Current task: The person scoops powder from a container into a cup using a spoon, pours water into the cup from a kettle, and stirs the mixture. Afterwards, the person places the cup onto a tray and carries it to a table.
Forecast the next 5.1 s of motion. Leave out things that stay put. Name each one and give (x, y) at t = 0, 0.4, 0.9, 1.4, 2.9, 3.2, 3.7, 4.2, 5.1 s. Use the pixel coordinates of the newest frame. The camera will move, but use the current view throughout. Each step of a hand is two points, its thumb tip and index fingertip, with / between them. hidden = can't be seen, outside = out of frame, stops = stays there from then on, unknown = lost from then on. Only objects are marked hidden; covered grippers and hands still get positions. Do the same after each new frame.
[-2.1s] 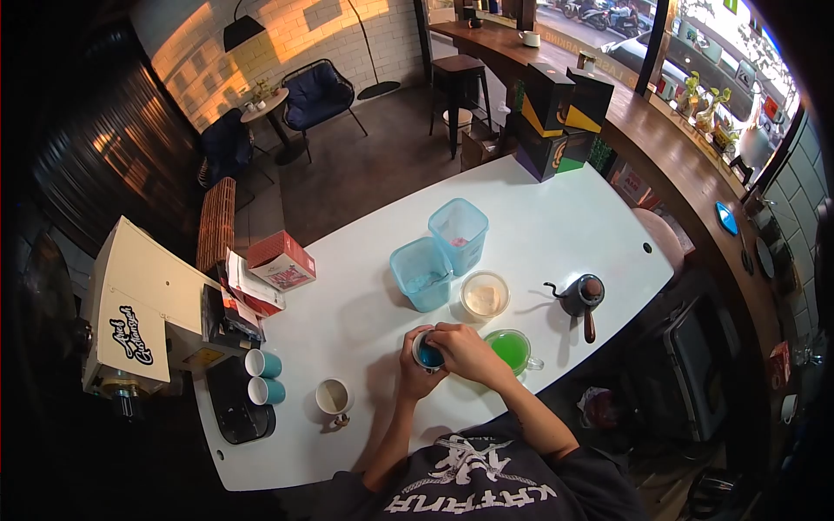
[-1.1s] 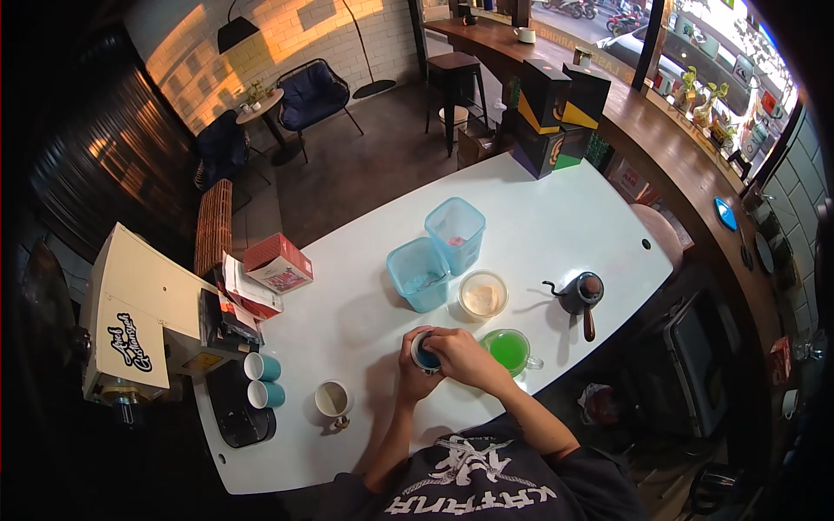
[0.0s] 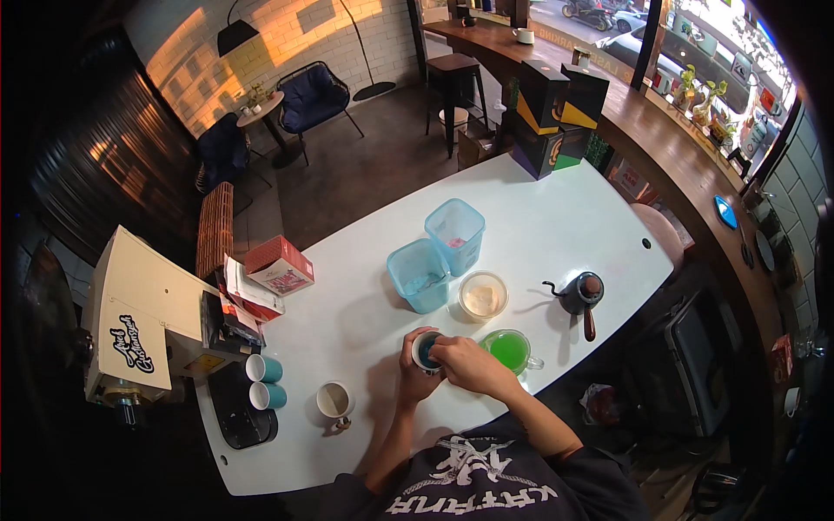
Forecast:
right hand: (446, 365)/(437, 360) (440, 352)/(432, 343) (448, 365)/(438, 358) (439, 358)/(431, 353) (442, 356)/(433, 344) (447, 360)/(437, 350) (439, 361)/(430, 355) (447, 355)/(439, 345) (443, 363)/(434, 355)

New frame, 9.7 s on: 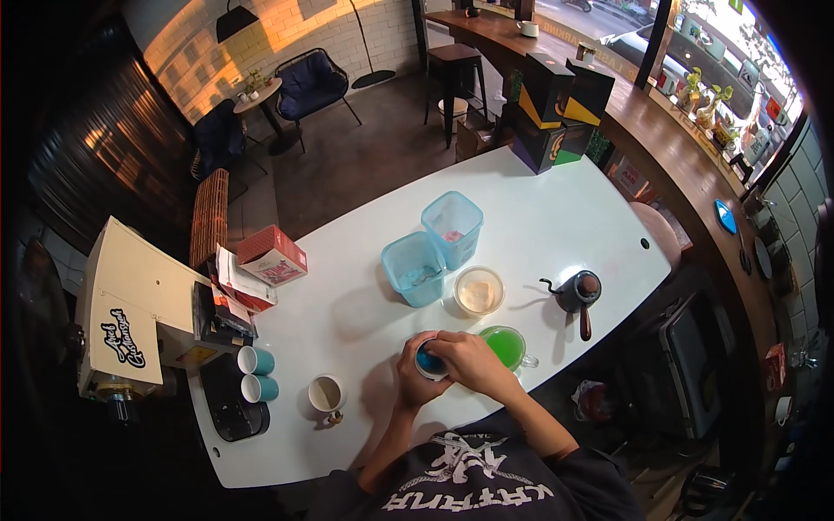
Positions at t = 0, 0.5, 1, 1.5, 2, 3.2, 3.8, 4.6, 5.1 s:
right hand: (444, 361)/(430, 352) (444, 365)/(432, 355) (445, 367)/(431, 358) (450, 366)/(438, 357) (451, 363)/(440, 352) (449, 373)/(434, 360) (451, 370)/(437, 358) (456, 368)/(444, 359) (474, 352)/(467, 346)

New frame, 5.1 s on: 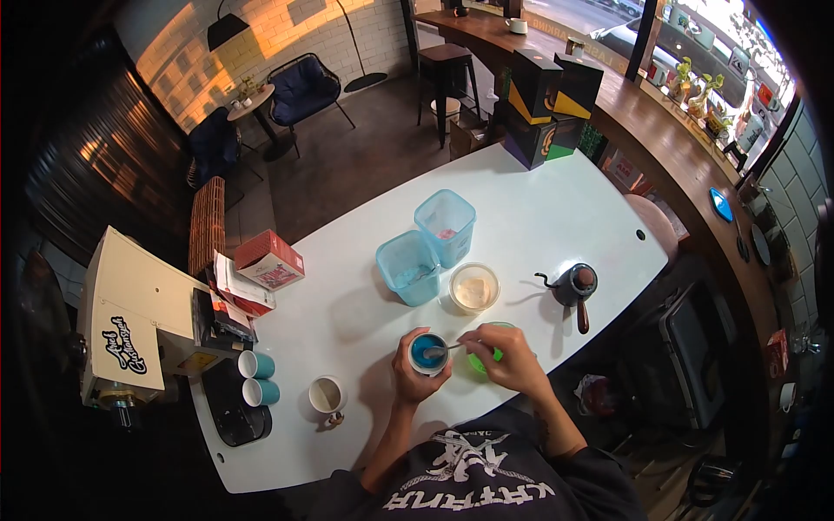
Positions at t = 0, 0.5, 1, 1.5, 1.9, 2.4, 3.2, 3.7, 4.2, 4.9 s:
metal spoon: (444, 349) (522, 330) (511, 336) (512, 337) (512, 338) (511, 340) (512, 343) (511, 355) stops
left hand: (450, 360)/(425, 330) (447, 356)/(423, 328) (447, 356)/(423, 327) (446, 355)/(422, 327) (445, 354)/(422, 325) (447, 353)/(423, 325) (446, 351)/(421, 323) (446, 351)/(420, 322) (447, 351)/(419, 323) (448, 363)/(409, 321)
right hand: (470, 347)/(463, 342) (546, 320)/(541, 321) (522, 330)/(523, 329) (521, 334)/(524, 329) (522, 336)/(525, 331) (520, 333)/(526, 332) (519, 340)/(533, 328) (523, 328)/(532, 322) (475, 358)/(482, 350) (439, 375)/(440, 344)

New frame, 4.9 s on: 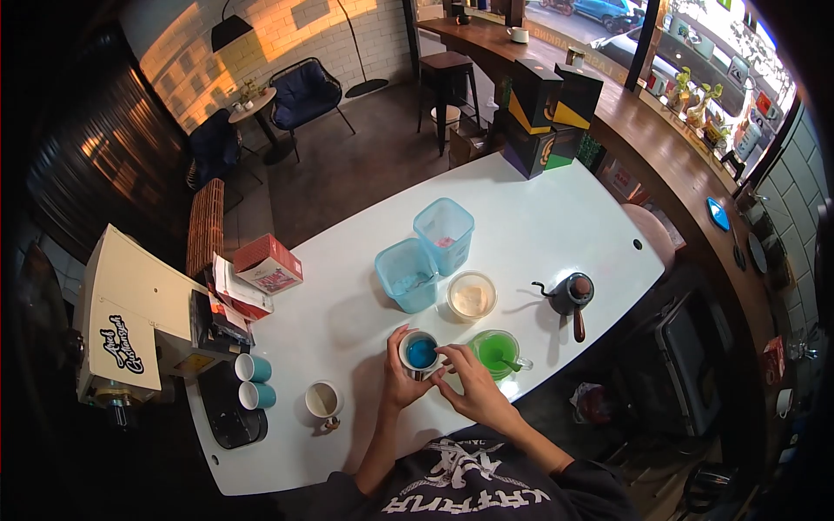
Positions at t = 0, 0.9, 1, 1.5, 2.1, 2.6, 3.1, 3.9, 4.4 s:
round dark serving tray: hidden hidden hidden hidden outside outside outside outside (518, 520)
left hand: (445, 369)/(407, 328) (376, 355)/(349, 338) (374, 355)/(346, 339) (367, 375)/(359, 363) (450, 491)/(466, 484) outside outside outside (458, 518)/(477, 515)
right hand: (436, 381)/(438, 350) (437, 373)/(455, 333) (438, 375)/(458, 334) (444, 404)/(463, 371) outside outside outside outside outside

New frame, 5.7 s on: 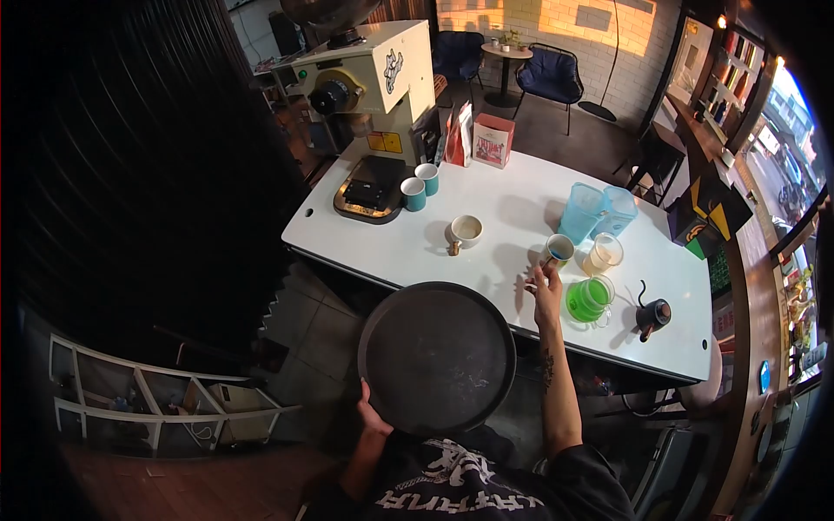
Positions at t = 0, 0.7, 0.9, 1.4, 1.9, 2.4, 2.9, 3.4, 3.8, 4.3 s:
white mug with gold handle and blue drink: (558, 251) (499, 281) (437, 290) (288, 294) (244, 269) (237, 209) (270, 163) (308, 133) (349, 103) (402, 77)
round dark serving tray: (437, 359) (436, 348) (410, 341) (315, 311) (247, 283) (236, 215) (265, 168) (302, 137) (345, 105) (398, 79)
left hand: (362, 380)/(386, 369) (363, 372)/(386, 360) (342, 373)/(364, 358) unknown
right hand: (536, 268)/(537, 263) (497, 304)/(509, 316) (437, 316)/(454, 325) (296, 312)/(308, 313) (263, 233)/(268, 229) (262, 183)/(273, 184) (294, 165)/(302, 167) (321, 145)/(329, 147) (362, 111)/(368, 113) (410, 85)/(416, 85)

